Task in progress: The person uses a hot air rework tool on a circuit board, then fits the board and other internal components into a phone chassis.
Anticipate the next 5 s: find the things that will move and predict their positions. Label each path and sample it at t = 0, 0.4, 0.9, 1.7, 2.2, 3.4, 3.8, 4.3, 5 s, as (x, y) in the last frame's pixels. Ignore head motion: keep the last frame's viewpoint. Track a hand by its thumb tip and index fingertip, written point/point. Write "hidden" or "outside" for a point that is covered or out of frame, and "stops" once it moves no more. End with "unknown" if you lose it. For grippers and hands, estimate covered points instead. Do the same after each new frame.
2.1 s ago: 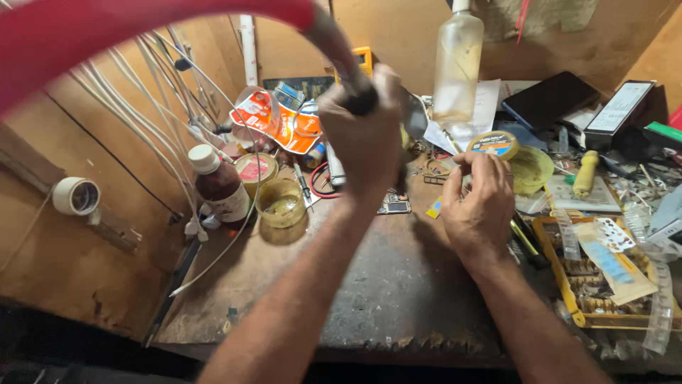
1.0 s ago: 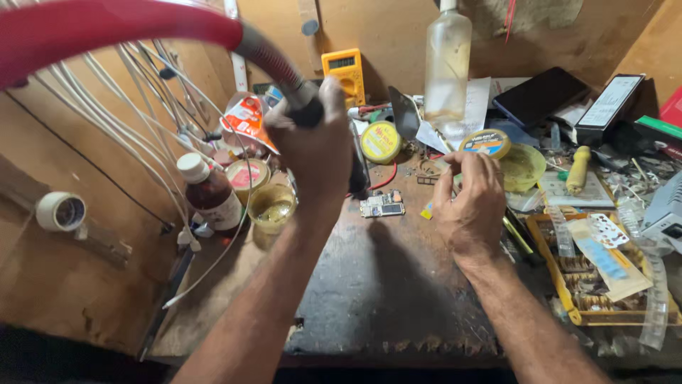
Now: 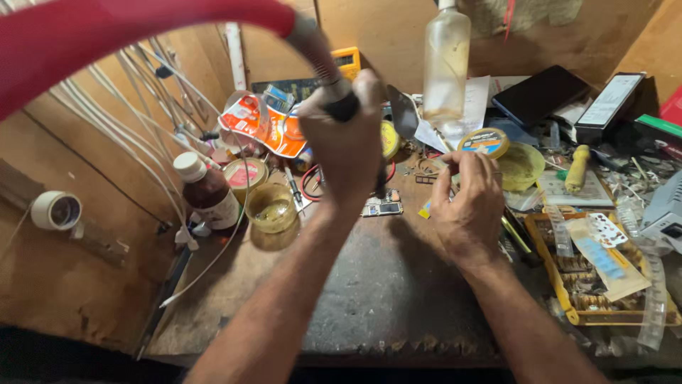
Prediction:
black hot air gun with red hose: (356, 131) (326, 137) (343, 152) (329, 225) outside outside outside outside hidden
left hand: (369, 76)/(377, 110) (347, 75)/(355, 107) (335, 107)/(337, 134) (252, 327)/(242, 278) outside outside outside outside outside
right hand: (445, 169)/(450, 160) (444, 167)/(449, 158) (440, 179)/(442, 177) (315, 256)/(305, 250) outside outside outside outside outside

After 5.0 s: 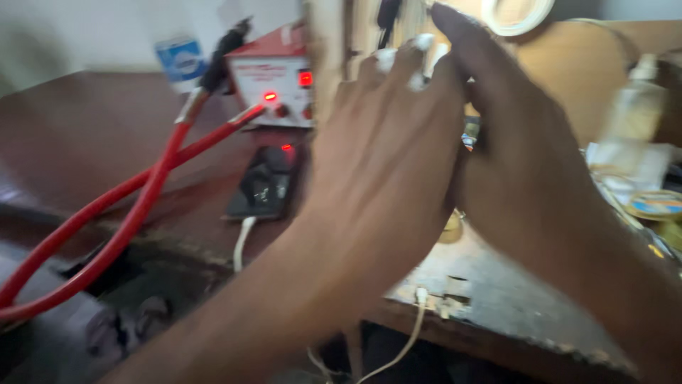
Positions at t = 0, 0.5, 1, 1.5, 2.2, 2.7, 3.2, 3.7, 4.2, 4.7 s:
phone circuit board: (517, 214) (517, 214) (521, 180) (516, 196) (521, 215) (525, 212) (528, 214) (542, 212) stops
white and green toothbrush: (631, 256) (631, 256) (631, 256) (631, 256) (631, 256) (631, 256) (631, 256) (633, 252) (635, 249) (574, 226)
left hand: (421, 153)/(432, 78) (541, 141)/(542, 97) (507, 179)/(509, 155) (509, 197)/(509, 165) (506, 222)/(510, 181) (516, 217)/(516, 181) (521, 218)/(525, 184) (527, 221)/(533, 189) (530, 222)/(532, 206) (532, 222)/(536, 211)
right hand: (432, 135)/(445, 16) (535, 122)/(528, 98) (540, 182)/(540, 167) (539, 203)/(543, 183) (543, 226)/(539, 208) (547, 229)/(542, 211) (559, 224)/(559, 211) (576, 226)/(585, 216) (624, 255)/(654, 260) (594, 242)/(590, 230)

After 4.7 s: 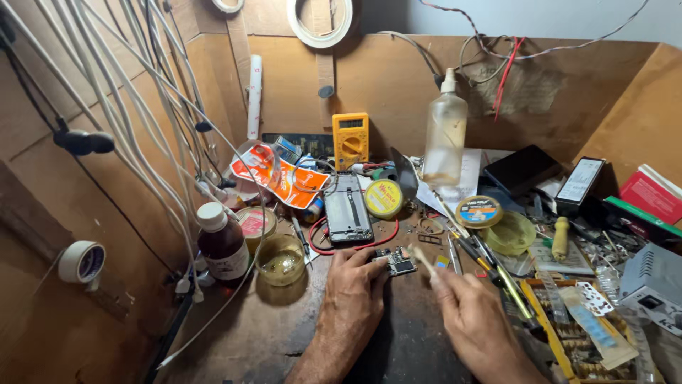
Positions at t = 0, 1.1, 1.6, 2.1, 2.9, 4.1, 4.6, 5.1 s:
phone circuit board: (397, 262) (388, 263) (393, 261) (397, 259) (397, 262) (389, 255) (384, 254) (385, 243)
small metal shield with yellow and blue sticker: (441, 263) (441, 263) (441, 263) (441, 263) (441, 263) (440, 261) (426, 237) (420, 262)
white and green toothbrush: (426, 265) (413, 271) (400, 278) (405, 279) (427, 267) hidden hidden hidden
left hand: (385, 273)/(387, 260) (379, 277)/(353, 225) (373, 271)/(361, 225) (385, 278)/(379, 239) (389, 272)/(390, 260) (382, 254)/(379, 242) (381, 248)/(381, 242) (380, 240)/(380, 232)
right hand: (444, 280)/(441, 264) (419, 290)/(411, 258) (412, 300)/(398, 264) (415, 295)/(403, 267) (439, 277)/(432, 259) (432, 274)/(451, 256) (436, 245)/(437, 230) (438, 267)/(435, 240)

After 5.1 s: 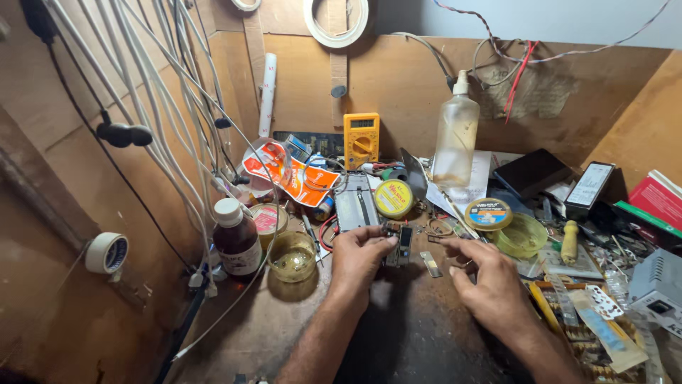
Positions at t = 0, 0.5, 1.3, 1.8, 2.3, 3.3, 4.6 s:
phone circuit board: (396, 244) (397, 253) (404, 255) (404, 258) (406, 256) (399, 254) (405, 256)
small metal shield with yellow and blue sticker: (430, 263) (425, 259) (423, 238) (410, 247) (430, 228) (432, 260) (437, 258)
right hand: (449, 269)/(446, 242) (425, 268)/(445, 263) (431, 244)/(431, 243) (420, 246)/(417, 244) (434, 234)/(426, 218) (437, 258)/(442, 246) (441, 262)/(440, 248)

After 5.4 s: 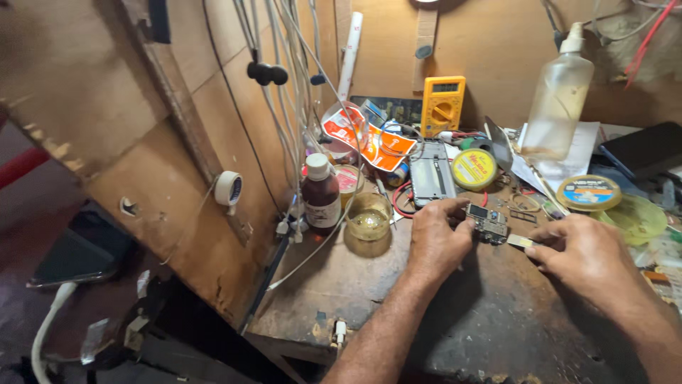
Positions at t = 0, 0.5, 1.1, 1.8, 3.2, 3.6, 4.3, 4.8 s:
phone circuit board: (487, 224) (487, 221) (490, 222) (498, 221) stops
small metal shield with yellow and blue sticker: (519, 242) (521, 240) (513, 209) (518, 207) (495, 211) stops
left hand: (470, 220)/(465, 200) (471, 220)/(467, 199) (473, 219)/(469, 198) (480, 217)/(476, 196) (486, 221)/(486, 199) stops
right hand: (532, 251)/(539, 238) (533, 250)/(538, 236) (525, 221)/(531, 204) (526, 217)/(532, 199) (506, 221)/(510, 204) (505, 221)/(505, 206) (504, 219)/(505, 205) (522, 206)/(521, 194)

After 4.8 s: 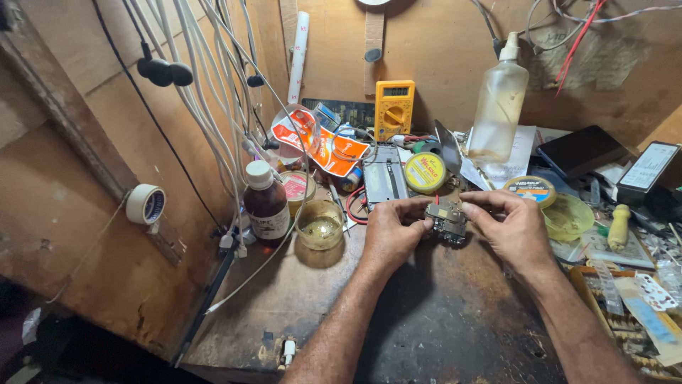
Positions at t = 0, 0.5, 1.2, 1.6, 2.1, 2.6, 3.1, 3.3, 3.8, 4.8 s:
left hand: (430, 221)/(431, 201) (433, 214)/(434, 203) (431, 210)/(431, 205) (436, 213)/(432, 209) (434, 213)/(431, 209) (436, 212)/(432, 208) (435, 211)/(433, 208) (433, 211)/(432, 209) (431, 213)/(428, 211) (435, 204)/(431, 205)
right hand: (465, 207)/(464, 195) (457, 214)/(453, 207) (457, 215)/(454, 212) (455, 216)/(453, 215) (460, 220)/(461, 212) (459, 216)/(456, 214) (453, 217)/(455, 217) (451, 218)/(453, 218) (444, 224)/(454, 217) (449, 214)/(448, 214)

